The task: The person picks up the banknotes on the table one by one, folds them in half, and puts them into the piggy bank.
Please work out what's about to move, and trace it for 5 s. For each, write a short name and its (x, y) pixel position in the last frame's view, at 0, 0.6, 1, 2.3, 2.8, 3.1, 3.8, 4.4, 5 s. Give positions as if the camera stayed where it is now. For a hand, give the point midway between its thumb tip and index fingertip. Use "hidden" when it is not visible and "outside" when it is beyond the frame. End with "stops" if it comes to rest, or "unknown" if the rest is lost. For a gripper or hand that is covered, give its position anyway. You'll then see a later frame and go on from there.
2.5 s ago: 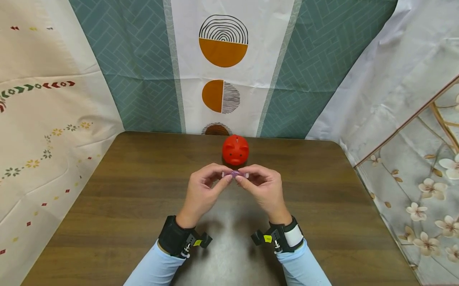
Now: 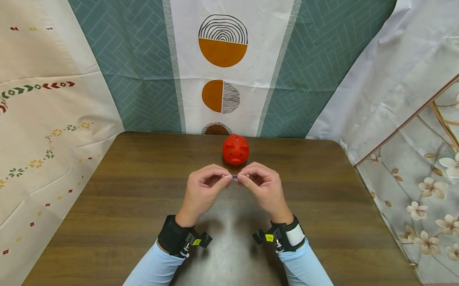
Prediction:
folded purple banknote: (235, 176) (236, 176) (237, 175) (237, 174) (235, 172) (236, 163) (237, 137) (234, 134) hidden
left hand: (229, 178) (232, 180) (232, 178) (228, 176) (228, 173) (230, 160) (233, 144) stops
right hand: (236, 178) (235, 179) (237, 177) (240, 174) (241, 173) (243, 162) (240, 137) (235, 133) (237, 134)

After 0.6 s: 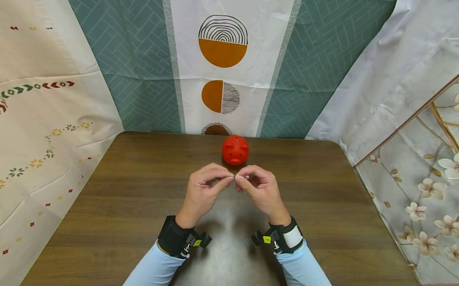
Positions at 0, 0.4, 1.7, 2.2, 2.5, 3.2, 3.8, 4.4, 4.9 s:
folded purple banknote: (235, 176) (236, 175) (237, 174) (235, 173) (235, 163) (237, 137) (234, 135) hidden hidden
left hand: (231, 180) (232, 178) (228, 176) (228, 173) (230, 160) (233, 145) stops
right hand: (235, 180) (236, 177) (240, 174) (240, 173) (243, 163) (240, 137) (235, 133) stops

